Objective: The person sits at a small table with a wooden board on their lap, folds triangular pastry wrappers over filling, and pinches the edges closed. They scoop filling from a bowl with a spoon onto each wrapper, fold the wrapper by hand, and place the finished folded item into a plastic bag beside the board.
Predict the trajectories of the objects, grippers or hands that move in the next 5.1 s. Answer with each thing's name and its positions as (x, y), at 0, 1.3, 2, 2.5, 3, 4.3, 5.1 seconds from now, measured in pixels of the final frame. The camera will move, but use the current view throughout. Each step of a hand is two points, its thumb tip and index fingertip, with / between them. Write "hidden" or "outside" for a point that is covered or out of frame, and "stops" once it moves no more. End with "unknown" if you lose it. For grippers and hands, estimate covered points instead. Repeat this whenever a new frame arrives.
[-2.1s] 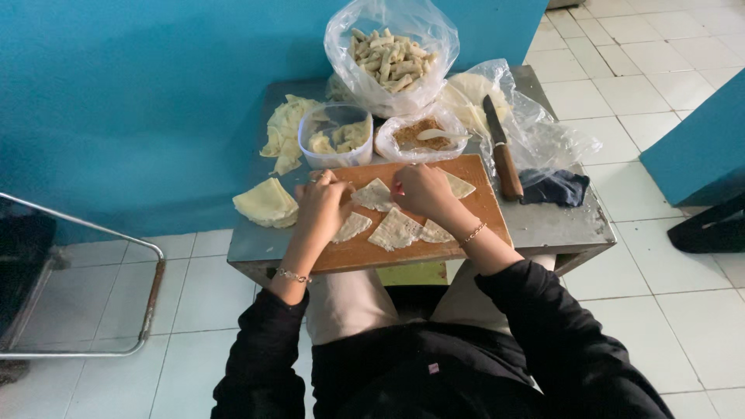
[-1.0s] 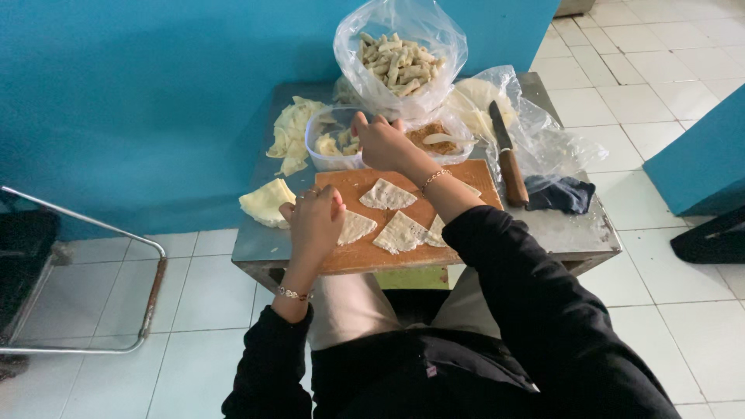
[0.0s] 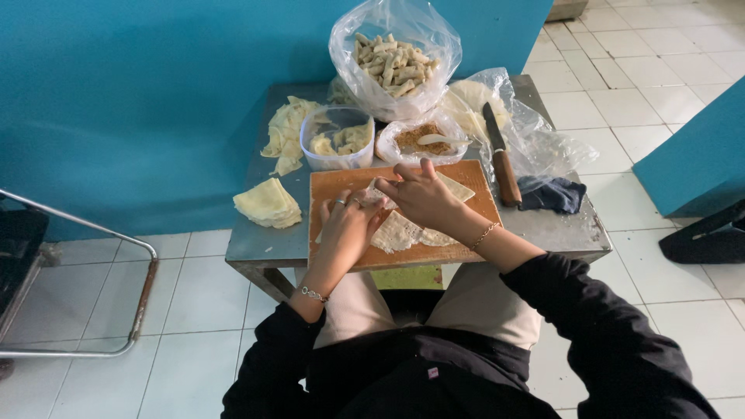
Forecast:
left hand: (376, 217)/(384, 200) (352, 199)/(356, 199) (359, 197)/(361, 198) (391, 261)/(394, 245) (398, 269)/(399, 243) (400, 269)/(398, 244) (405, 276)/(399, 243)
right hand: (397, 199)/(384, 184) (394, 204)/(374, 182) (399, 202)/(381, 183) (426, 235)/(414, 211) (425, 235)/(403, 214) (418, 225)/(400, 209) (384, 146)/(363, 136)

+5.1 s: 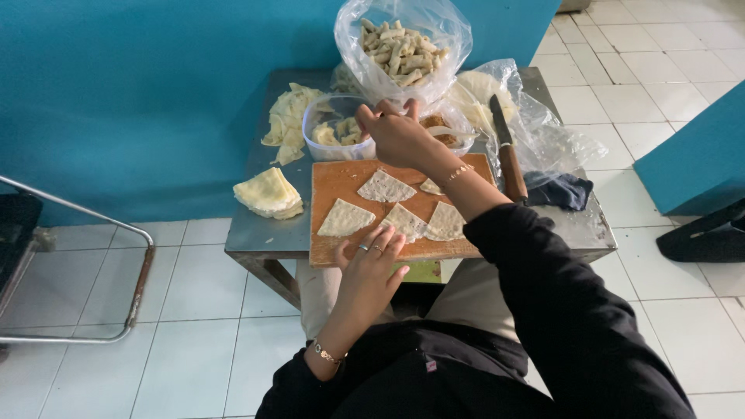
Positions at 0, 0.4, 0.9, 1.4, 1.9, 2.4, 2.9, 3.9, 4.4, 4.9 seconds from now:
left hand: (406, 269)/(401, 237) (407, 269)/(402, 237) (406, 268)/(402, 237) (407, 269)/(402, 237) (407, 269)/(402, 237) (407, 268)/(403, 236) (431, 228)/(430, 206) (417, 198)/(419, 203) (412, 197)/(419, 201) (416, 219)/(426, 208)
right hand: (387, 136)/(366, 126) (376, 133)/(364, 119) (373, 138)/(365, 116) (361, 133)/(363, 111) (364, 139)/(355, 118) (403, 136)/(386, 105) (468, 180)/(467, 157) (439, 199)/(439, 164) (444, 193)/(434, 167) (481, 210)/(464, 189)

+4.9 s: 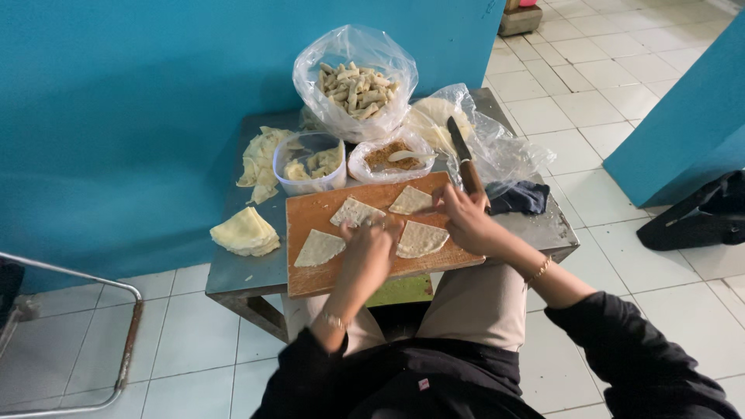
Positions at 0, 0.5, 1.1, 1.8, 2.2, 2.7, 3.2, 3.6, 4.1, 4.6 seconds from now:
left hand: (395, 240)/(404, 228) (412, 273)/(413, 252) (411, 275)/(414, 252) (415, 276)/(414, 249) (381, 277)/(383, 266) (347, 265)/(352, 255) (339, 265)/(346, 254) (322, 265)/(324, 256) stops
right hand: (455, 224)/(436, 206) (436, 239)/(415, 220) (442, 241)/(420, 224) (445, 236)/(423, 219) (357, 178)/(342, 164) (317, 167)/(316, 139) (323, 160)/(323, 133) (333, 198)/(326, 190) (343, 245)/(324, 230) (345, 246)/(320, 234)

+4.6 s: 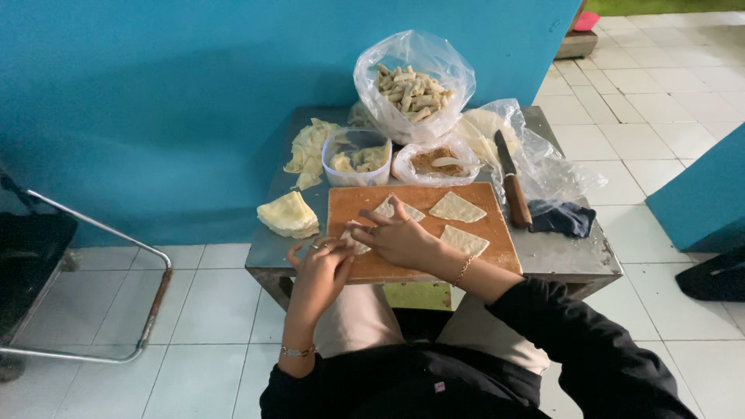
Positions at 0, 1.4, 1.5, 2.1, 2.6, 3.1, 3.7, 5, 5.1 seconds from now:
left hand: (351, 259)/(353, 254) (350, 261)/(352, 253) (350, 263)/(352, 254) (376, 268)/(379, 258) (401, 279)/(403, 261) (392, 279)/(396, 267) (386, 258)/(376, 250) (382, 245)/(373, 245) (385, 233)/(375, 232)
right hand: (374, 245)/(351, 229) (387, 237)/(369, 221) (384, 233)/(367, 218) (453, 231)/(435, 212) (428, 272)/(415, 258) (449, 272)/(424, 251) (451, 234)/(444, 217) (464, 168)/(459, 155) (463, 165)/(460, 150)

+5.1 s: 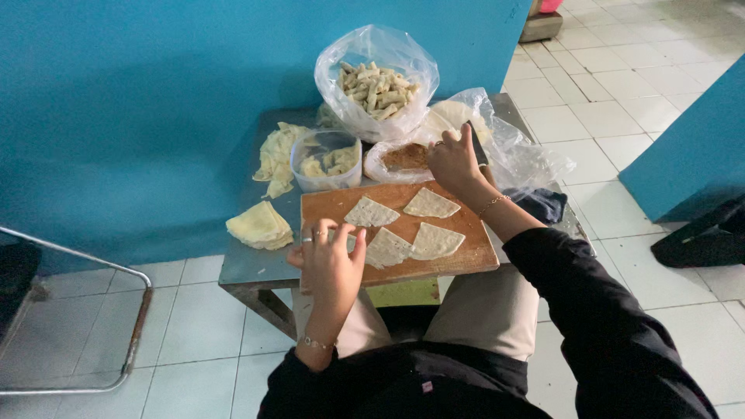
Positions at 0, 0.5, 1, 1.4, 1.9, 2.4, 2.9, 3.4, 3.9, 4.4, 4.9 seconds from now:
white plastic spoon: (426, 152) hidden hidden hidden hidden hidden hidden hidden (424, 162) (423, 195) (401, 236)
left hand: (363, 234)/(353, 234) (385, 142)/(386, 145) (373, 139)/(375, 145) (378, 131)/(373, 132) (386, 126)/(377, 131) (391, 145)/(379, 137) (372, 161)/(373, 137) (391, 184)/(389, 183) (368, 214)/(370, 208) (343, 266)/(336, 263) (366, 267)/(355, 260)
right hand: (438, 158)/(434, 142) (430, 150)/(429, 152) (441, 150)/(434, 150) (417, 153)/(406, 149) (400, 162)/(387, 159) (427, 155)/(429, 155) (441, 148)/(435, 149) (433, 156)/(424, 155) (431, 154)/(430, 154) (441, 189)/(437, 189) (424, 232)/(417, 226)

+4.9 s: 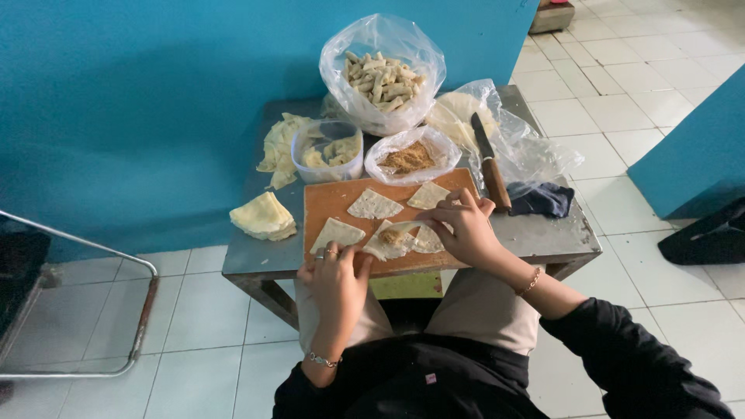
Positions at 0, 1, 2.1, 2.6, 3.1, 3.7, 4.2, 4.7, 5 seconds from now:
white plastic spoon: (404, 228) (429, 218) (434, 155) stops
left hand: (369, 259)/(358, 252) (383, 247)/(373, 248) (372, 247)/(359, 237) (378, 242)/(372, 227) (379, 254)/(383, 229) (381, 253)/(391, 231) (386, 262)/(386, 237) (384, 244)/(384, 243) (382, 241)/(382, 241)
right hand: (427, 225)/(420, 219) (457, 217)/(451, 209) (455, 173)/(452, 157) (410, 246)/(414, 239) (404, 244)/(398, 225) (397, 259)/(396, 212) (395, 251)/(385, 222) (401, 242)/(398, 211) (397, 253)/(389, 226)

